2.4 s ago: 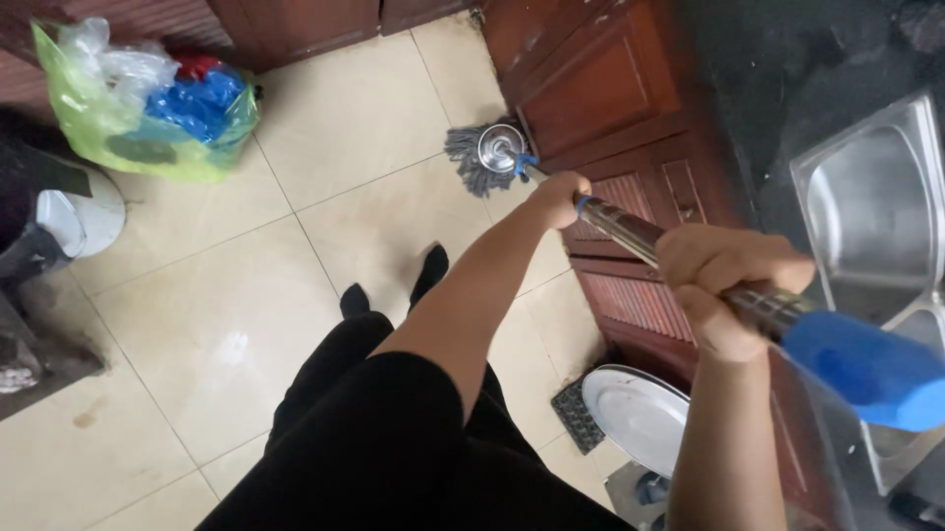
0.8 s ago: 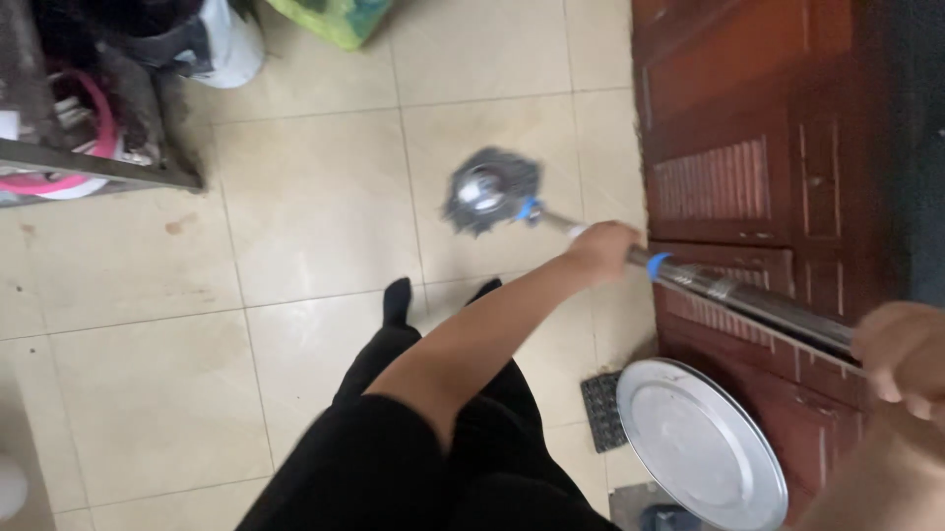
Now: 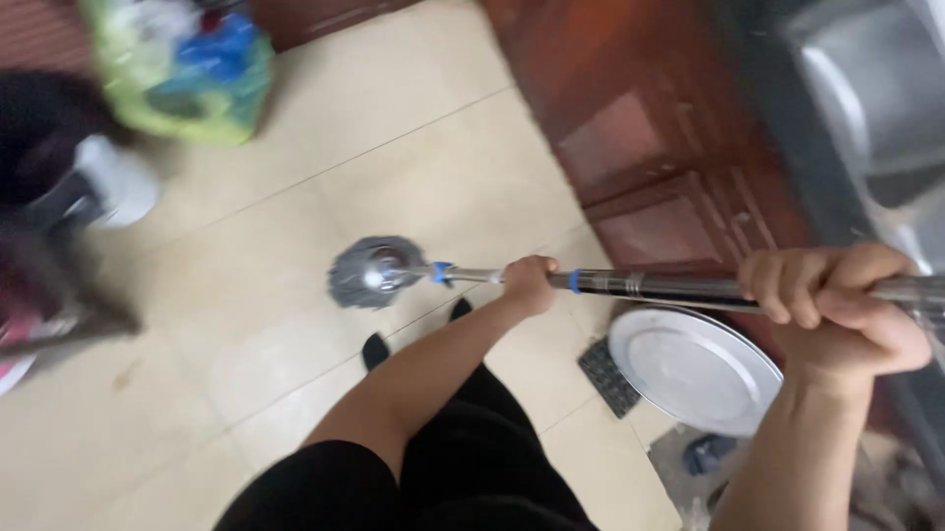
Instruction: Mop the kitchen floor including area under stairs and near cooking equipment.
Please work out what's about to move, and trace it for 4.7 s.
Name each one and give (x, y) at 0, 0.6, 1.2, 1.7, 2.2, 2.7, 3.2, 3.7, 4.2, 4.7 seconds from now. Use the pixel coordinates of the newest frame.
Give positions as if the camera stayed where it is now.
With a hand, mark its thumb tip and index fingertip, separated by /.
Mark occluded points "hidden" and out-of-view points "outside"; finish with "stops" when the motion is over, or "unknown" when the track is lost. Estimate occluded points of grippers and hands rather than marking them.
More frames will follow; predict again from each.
spin mop with steel pole, blue grip and grey head: (573, 280) (595, 295) (418, 389) (714, 379) (581, 490) (496, 520) (698, 498) outside outside outside
left hand: (545, 284)/(553, 283) (569, 290)/(578, 287) (389, 381)/(394, 370) (678, 338)/(680, 337) (536, 441)/(542, 434) (456, 462)/(460, 455) (663, 433)/(673, 420) (369, 503)/(377, 489) outside outside
right hand: (845, 300)/(845, 312) (789, 392)/(822, 408) (560, 429)/(578, 428) (893, 503)/outside outside outside outside outside outside outside

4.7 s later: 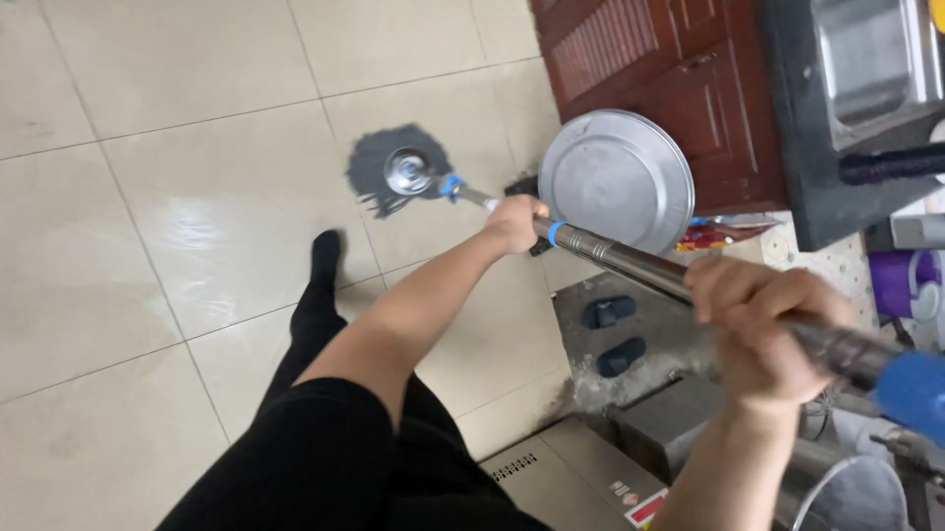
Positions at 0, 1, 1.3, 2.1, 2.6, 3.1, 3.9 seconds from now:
spin mop with steel pole, blue grip and grey head: (555, 232) outside (123, 319) (585, 317) (184, 432) (349, 418) (555, 366)
left hand: (529, 228)/(539, 226) (75, 307)/(74, 301) (155, 306)/(165, 292) (567, 292)/(576, 285) (196, 386)/(199, 374) (340, 375)/(345, 370) (521, 345)/(529, 342)
right hand: (744, 320)/(746, 331) outside/(17, 411) (175, 378)/(205, 376) (736, 481)/(744, 486) outside (488, 520)/(494, 523) (769, 482)/(755, 479)

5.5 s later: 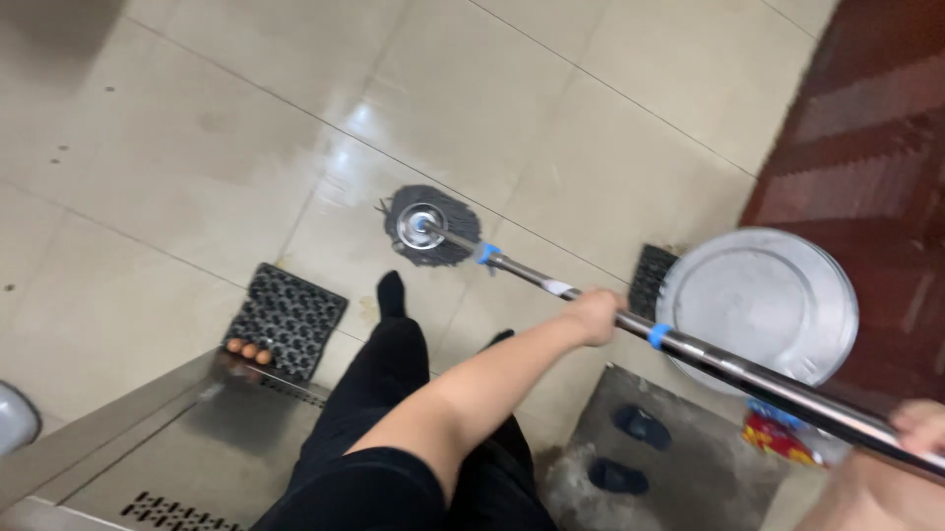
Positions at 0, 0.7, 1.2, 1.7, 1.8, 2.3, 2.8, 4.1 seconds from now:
spin mop with steel pole, blue grip and grey head: (659, 336) (331, 256) (747, 370) (692, 298) (636, 255) (482, 175) (687, 229) (765, 389)
left hand: (603, 321)/(617, 317) (329, 256)/(336, 247) (683, 347)/(694, 343) (641, 287)/(654, 281) (586, 250)/(600, 244) (451, 193)/(457, 185) (648, 211)/(661, 213) (689, 343)/(693, 337)

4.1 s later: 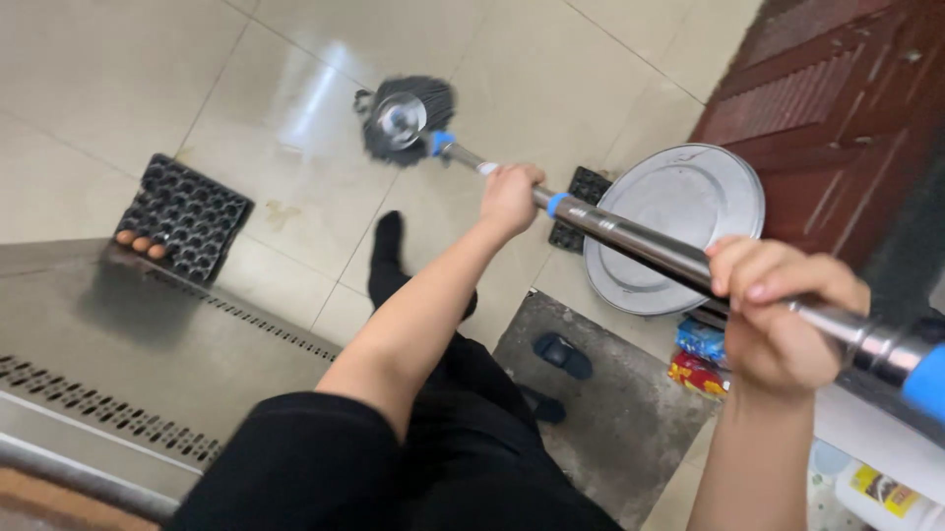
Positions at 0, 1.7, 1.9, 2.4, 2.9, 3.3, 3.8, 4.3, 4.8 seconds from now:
spin mop with steel pole, blue grip and grey head: (557, 205) outside outside outside outside outside outside outside outside
left hand: (531, 198)/(536, 192) outside outside (831, 383)/(842, 391) (796, 419)/(799, 436) (779, 488)/(776, 505) (718, 512)/(714, 518) outside outside
right hand: (751, 306)/(758, 300) outside outside outside outside outside outside outside outside

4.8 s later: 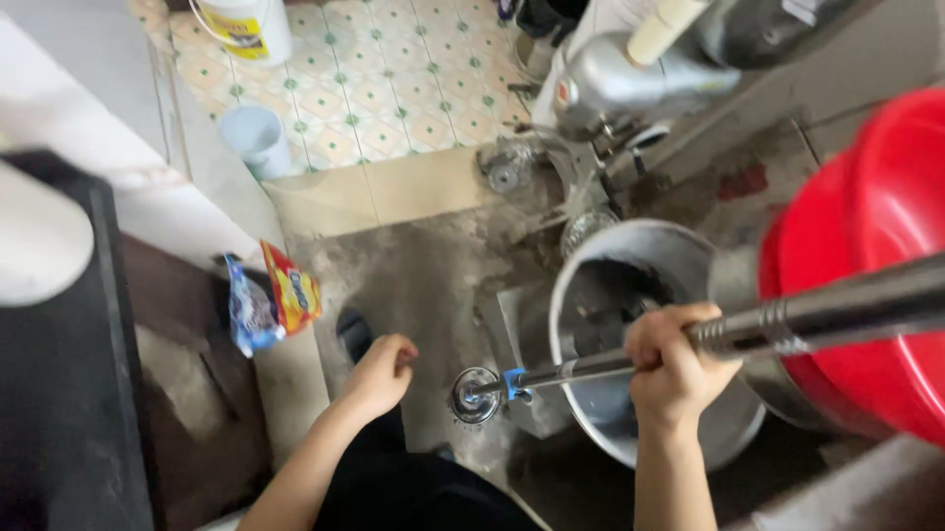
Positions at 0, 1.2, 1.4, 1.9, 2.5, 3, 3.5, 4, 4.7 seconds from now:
spin mop with steel pole, blue grip and grey head: (642, 355) outside outside outside outside outside outside outside outside
left hand: (404, 366)/(409, 353) outside outside outside outside outside outside outside outside
right hand: (661, 320)/(672, 330) outside outside outside outside outside outside outside outside

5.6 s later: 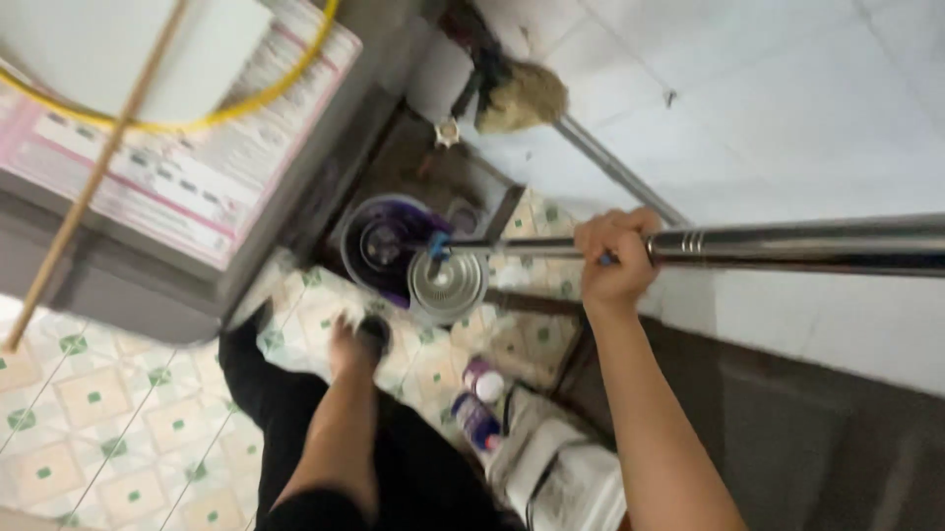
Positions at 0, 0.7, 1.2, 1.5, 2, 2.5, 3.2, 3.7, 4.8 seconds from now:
spin mop with steel pole, blue grip and grey head: (608, 249) (491, 280) (636, 211) (603, 254) (523, 232) (526, 261) (613, 293) (535, 260) (518, 249)
left hand: (356, 329)/(358, 312) (410, 247)/(437, 199) (372, 202)/(398, 168) (370, 198)/(392, 179) (364, 197)/(399, 165) (371, 203)/(398, 171) (369, 204)/(388, 194) (368, 210)/(387, 197) (370, 210)/(377, 194)
right hand: (609, 227)/(617, 247) (484, 256)/(483, 266) (663, 170)/(671, 181) outside/(894, 250) (678, 194)/(680, 217) (559, 228)/(558, 247) (891, 197)/(863, 241) (652, 193)/(653, 217) (531, 225)/(534, 235)

